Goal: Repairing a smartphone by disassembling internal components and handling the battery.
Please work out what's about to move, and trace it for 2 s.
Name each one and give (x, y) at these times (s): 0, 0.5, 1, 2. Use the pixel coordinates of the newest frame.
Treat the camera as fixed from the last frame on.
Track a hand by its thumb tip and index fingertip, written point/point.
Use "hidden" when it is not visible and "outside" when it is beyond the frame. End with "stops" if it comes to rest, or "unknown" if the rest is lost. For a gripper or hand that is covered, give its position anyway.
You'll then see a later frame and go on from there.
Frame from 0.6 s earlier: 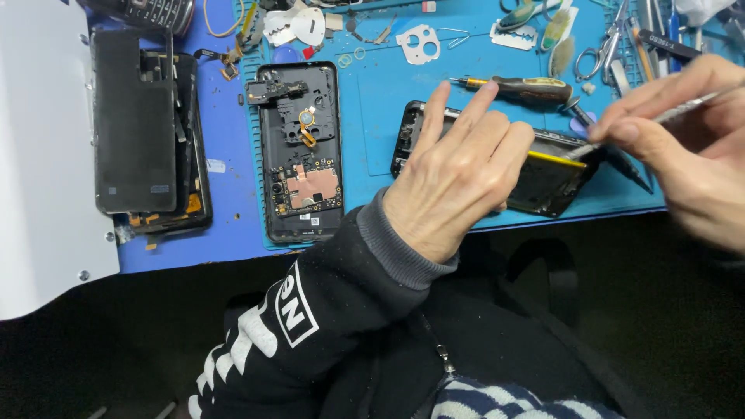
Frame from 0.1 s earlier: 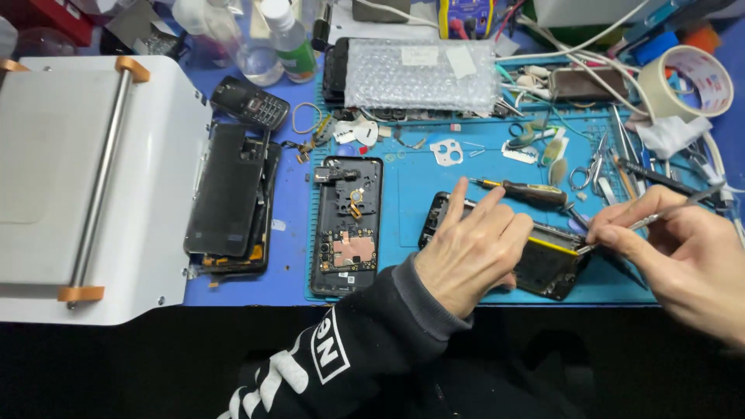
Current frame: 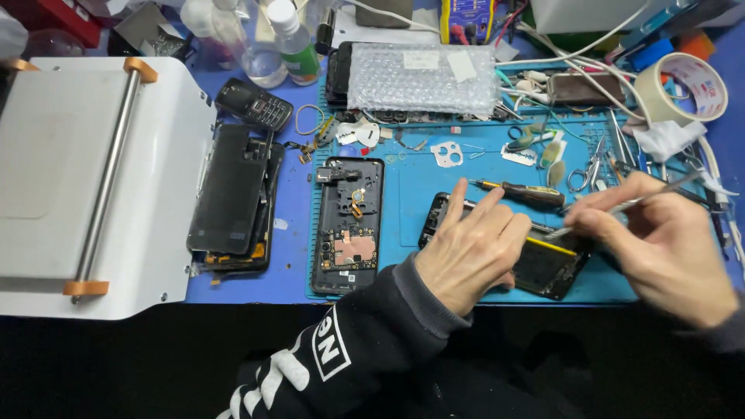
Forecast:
black smartphone frame: (439, 213) (437, 211) (433, 214) (505, 256)
black phone battery with yellow edge: (540, 265) (538, 265) (535, 266) (535, 290)
thin metal pry tool: (626, 205) (646, 231) (633, 233) hidden
left hand: (508, 278)/(512, 238) (506, 276)/(509, 233) (501, 276)/(505, 234) (498, 273)/(506, 267)
right hand: (585, 220)/(587, 219) (600, 238)/(603, 241) (585, 244)/(585, 243) (693, 270)/(657, 272)

